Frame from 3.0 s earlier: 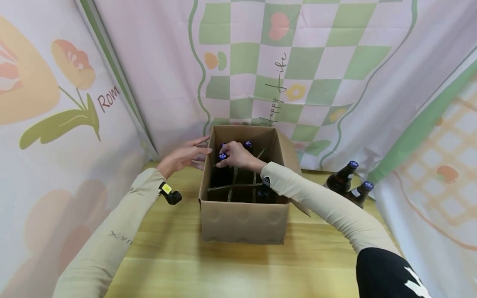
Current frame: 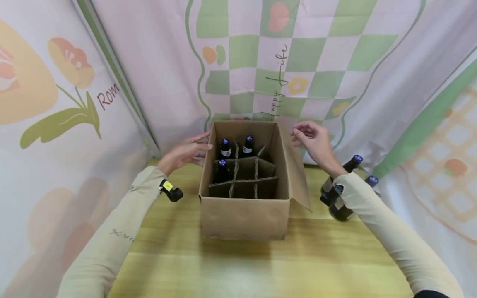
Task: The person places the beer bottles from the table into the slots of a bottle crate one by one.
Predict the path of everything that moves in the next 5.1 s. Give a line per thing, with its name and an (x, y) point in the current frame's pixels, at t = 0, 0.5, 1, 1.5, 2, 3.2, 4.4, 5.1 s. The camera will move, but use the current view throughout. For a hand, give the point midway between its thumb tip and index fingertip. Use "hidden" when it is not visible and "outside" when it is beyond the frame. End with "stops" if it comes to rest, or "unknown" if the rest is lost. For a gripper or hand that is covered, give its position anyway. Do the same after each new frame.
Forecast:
brown beer bottle with blue cap: (344, 172) (344, 172) (344, 172) (341, 178) (326, 174) (318, 173) (321, 170) (323, 167)
right hand: (303, 131) (328, 140) (351, 146) (365, 156) (343, 154) (332, 152) (341, 146) (343, 137)

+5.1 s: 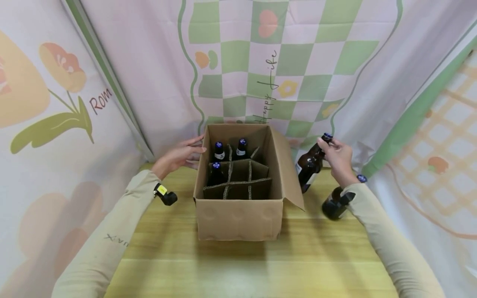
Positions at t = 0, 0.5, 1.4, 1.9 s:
brown beer bottle with blue cap: (311, 164) (314, 156) (318, 139) (310, 126)
right hand: (332, 138) (335, 127) (344, 108) (340, 92)

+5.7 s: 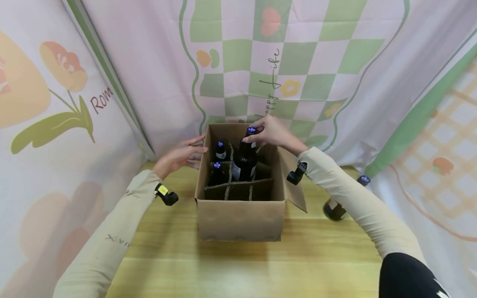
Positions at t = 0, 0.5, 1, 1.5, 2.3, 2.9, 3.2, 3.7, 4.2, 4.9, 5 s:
brown beer bottle with blue cap: (246, 158) (242, 166) (243, 170) stops
right hand: (256, 139) (252, 154) (251, 165) (249, 158) (261, 142) (276, 138) (283, 138) (299, 144) (325, 147) (354, 154) (356, 157)

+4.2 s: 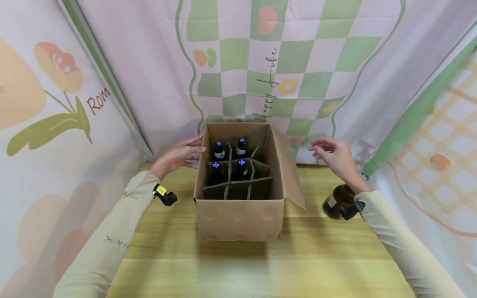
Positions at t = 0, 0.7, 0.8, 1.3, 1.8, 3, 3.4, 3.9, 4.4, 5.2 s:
brown beer bottle with blue cap: (341, 199) (341, 199) (341, 199) (343, 197) (338, 191) (324, 186) (322, 186) (323, 185) (325, 177) (330, 150)
right hand: (323, 145) (352, 152) (354, 155) (364, 175) (357, 169) (345, 159) (342, 157) (341, 153) (342, 146) (362, 118)

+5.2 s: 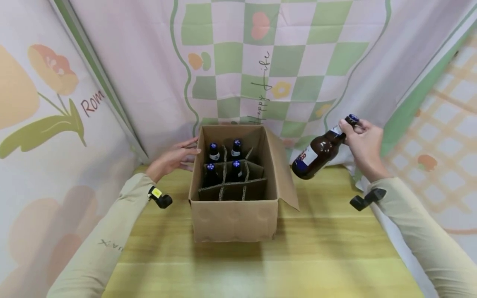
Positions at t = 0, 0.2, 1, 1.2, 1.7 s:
brown beer bottle with blue cap: (321, 150) (321, 144) (301, 133) (297, 131) (283, 130)
right hand: (352, 120) (354, 115) (339, 98) (333, 94) (303, 91)

